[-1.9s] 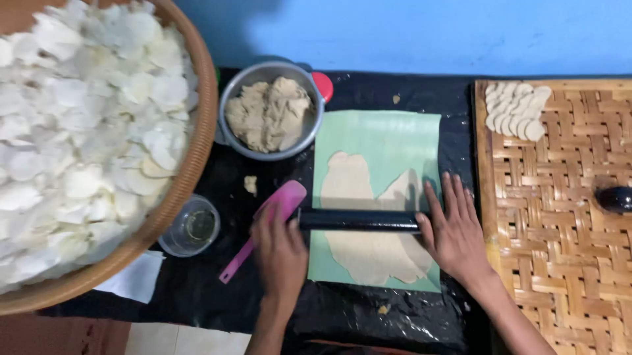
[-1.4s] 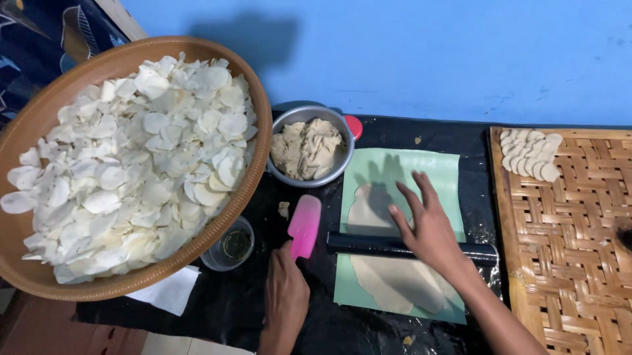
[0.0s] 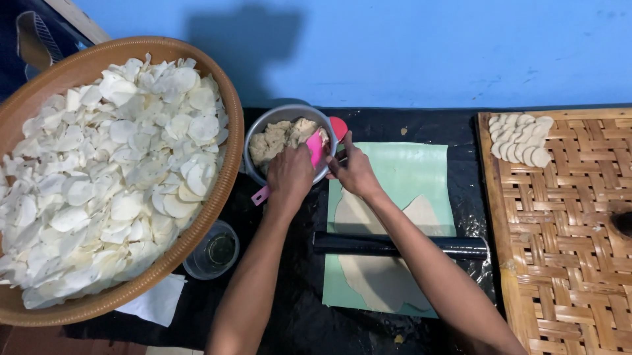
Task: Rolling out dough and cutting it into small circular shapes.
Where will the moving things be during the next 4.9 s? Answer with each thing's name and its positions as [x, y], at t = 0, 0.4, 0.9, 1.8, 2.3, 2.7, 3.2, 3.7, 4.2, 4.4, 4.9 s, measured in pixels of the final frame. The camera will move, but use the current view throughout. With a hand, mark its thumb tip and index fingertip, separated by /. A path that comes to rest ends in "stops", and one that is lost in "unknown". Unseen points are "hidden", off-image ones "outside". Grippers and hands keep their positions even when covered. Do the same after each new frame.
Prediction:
pink plastic spatula: [306, 154] [304, 160] [306, 159] [362, 207] [351, 213] [361, 219] [358, 226] [283, 157] [290, 153] [296, 150] [308, 152]
black rolling pin: [400, 246] [400, 246] [400, 246] [411, 249] [413, 250] [415, 250] [410, 252] [405, 257] [404, 265] stops
left hand: [309, 152]/[303, 157] [300, 154]/[300, 160] [299, 159]/[298, 170] [354, 213]/[362, 199] [342, 233]/[360, 204] [352, 235]/[370, 209] [347, 245]/[365, 219] [277, 167]/[276, 158] [286, 159]/[287, 165] [290, 155]/[292, 159] [306, 149]/[305, 153]
right hand: [329, 158]/[350, 131] [332, 164]/[353, 130] [378, 204]/[379, 178] [425, 263]/[427, 251] [426, 263]/[428, 250] [426, 262]/[429, 251] [422, 263]/[426, 250] [416, 269]/[422, 248] [329, 175]/[349, 149] [324, 168]/[334, 146] [325, 166]/[329, 149]

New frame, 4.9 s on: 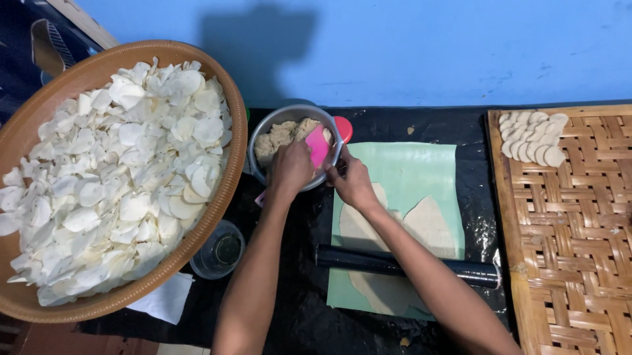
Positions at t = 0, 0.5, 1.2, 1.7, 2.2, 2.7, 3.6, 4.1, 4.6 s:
pink plastic spatula: [312, 152] [311, 163] [359, 225] [360, 224] [288, 151] [286, 160] stops
black rolling pin: [407, 265] [407, 265] [404, 255] [409, 255] [398, 252] [399, 258] [400, 238] [404, 224] [403, 237]
left hand: [310, 149]/[308, 153] [301, 164]/[301, 165] [346, 244]/[368, 219] [339, 232]/[361, 214] [293, 172]/[295, 150] [369, 270]/[369, 242] [369, 249]/[374, 224] [390, 218]/[375, 185] [381, 249]/[371, 212]
right hand: [328, 166]/[333, 149] [339, 188]/[354, 158] [418, 245]/[443, 217] [414, 258]/[436, 221] [416, 271]/[415, 237] [388, 145]/[377, 124] [415, 239]/[421, 209] [423, 210]/[427, 182] [420, 245]/[437, 212]

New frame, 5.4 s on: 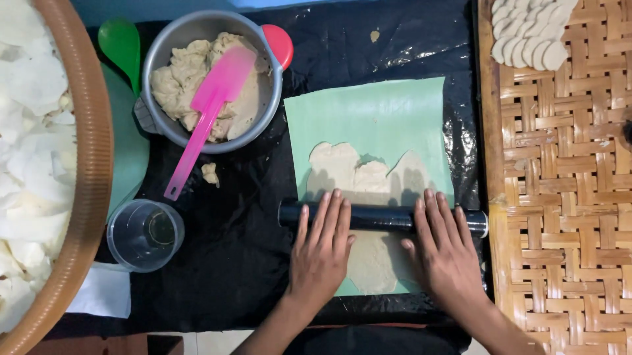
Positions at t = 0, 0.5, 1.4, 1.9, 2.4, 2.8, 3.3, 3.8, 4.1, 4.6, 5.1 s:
black rolling pin: [383, 219] [386, 195] [381, 193] [381, 158] [381, 145] [385, 160] [382, 181] [384, 142] [381, 120] [382, 103] [372, 125]
left hand: [356, 238]/[345, 200] [369, 182]/[347, 139] [357, 202]/[342, 163] [363, 128]/[340, 85] [359, 114]/[348, 95] [350, 175]/[348, 140] [350, 203]/[341, 175] [355, 130]/[330, 88] [358, 88]/[331, 50] [361, 129]/[351, 88] [361, 146]/[333, 95]
right hand: [404, 240]/[421, 199] [405, 178]/[424, 137] [391, 205]/[416, 165] [396, 122]/[411, 83] [387, 89]/[390, 81] [405, 121]/[406, 100] [409, 198]/[416, 167] [400, 121]/[411, 80] [402, 69]/[421, 30] [449, 3]/[440, 9] [398, 90]/[415, 49]

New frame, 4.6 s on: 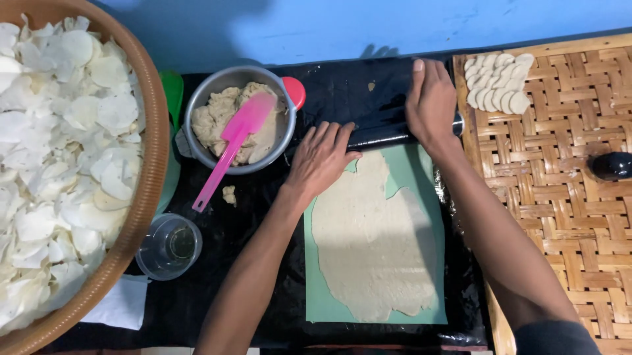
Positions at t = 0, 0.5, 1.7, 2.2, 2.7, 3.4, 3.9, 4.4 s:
black rolling pin: [375, 136] [368, 154] [374, 185] [379, 211] [382, 241] [380, 199] [383, 241] [382, 195]
left hand: [358, 157]/[349, 125] [358, 171]/[335, 129] [351, 179]/[331, 148] [334, 239]/[344, 203] [359, 263]/[354, 233] [371, 173]/[351, 136] [366, 259]/[355, 221] [377, 167]/[350, 130]
right hand: [420, 62]/[416, 67] [387, 126]/[399, 96] [399, 171]/[408, 138] [413, 231]/[419, 198] [414, 260]/[422, 228] [399, 167]/[412, 133] [404, 251]/[417, 214] [402, 162]/[420, 127]

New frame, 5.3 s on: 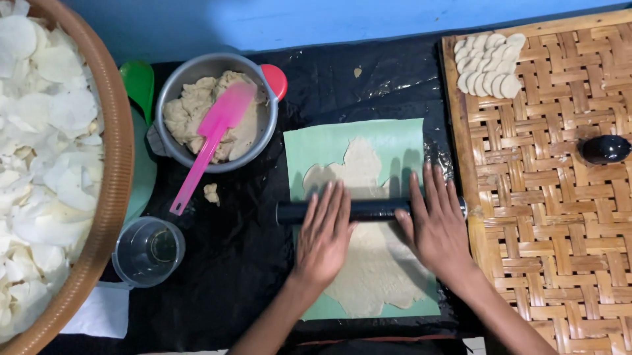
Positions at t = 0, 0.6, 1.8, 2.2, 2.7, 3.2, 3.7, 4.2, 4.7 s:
pink plastic spatula: [215, 137] [215, 137] [196, 139] [203, 131] [216, 110] [228, 112] [225, 131] [252, 154] [345, 182]
black rolling pin: [371, 211] [363, 177] [373, 220] [373, 220] [373, 220] [373, 220] [373, 220] [373, 220] [386, 221]
left hand: [353, 225]/[344, 187] [294, 129]/[265, 93] [189, 153]/[192, 154] [216, 139]/[198, 145] [211, 111]/[212, 119] [223, 103]/[220, 109] [213, 129]/[209, 116] [246, 163]/[240, 167] [334, 202]/[354, 170]
right hand: [398, 210]/[415, 172] [384, 148]/[406, 108] [322, 194]/[333, 150] [262, 125]/[270, 100] [261, 130]/[273, 103] [262, 128]/[274, 111] [261, 128]/[271, 108] [362, 184]/[362, 157] [416, 222]/[430, 181]

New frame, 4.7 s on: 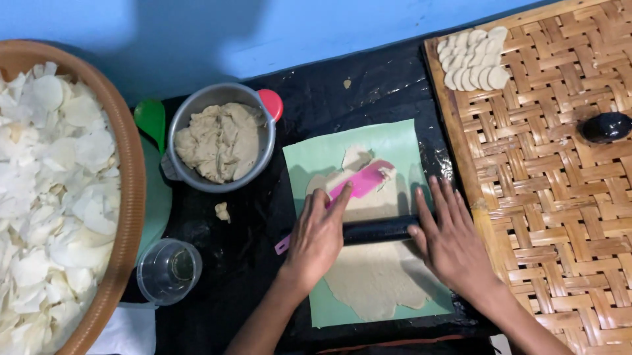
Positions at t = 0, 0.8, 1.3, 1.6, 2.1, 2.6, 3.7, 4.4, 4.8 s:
pink plastic spatula: [341, 194] [343, 201] [353, 205] [321, 178] [218, 162] [222, 171] stops
black rolling pin: [383, 230] [385, 236] [390, 238] [374, 240] [368, 239] [363, 226] [372, 215] [367, 232] [366, 201]
left hand: [331, 215]/[347, 182] [328, 222]/[352, 196] [336, 230]/[367, 200] [306, 216]/[329, 173] [230, 175]/[221, 157] [352, 244]/[349, 212] [353, 252]/[361, 222] [361, 247]/[355, 216] [367, 181]/[349, 146]
right hand: [411, 228]/[421, 187] [413, 239]/[429, 198] [415, 242]/[433, 200] [414, 245]/[426, 203] [412, 249]/[420, 207] [408, 225]/[420, 191] [428, 229]/[425, 197] [418, 248]/[424, 217] [404, 181]/[415, 147]

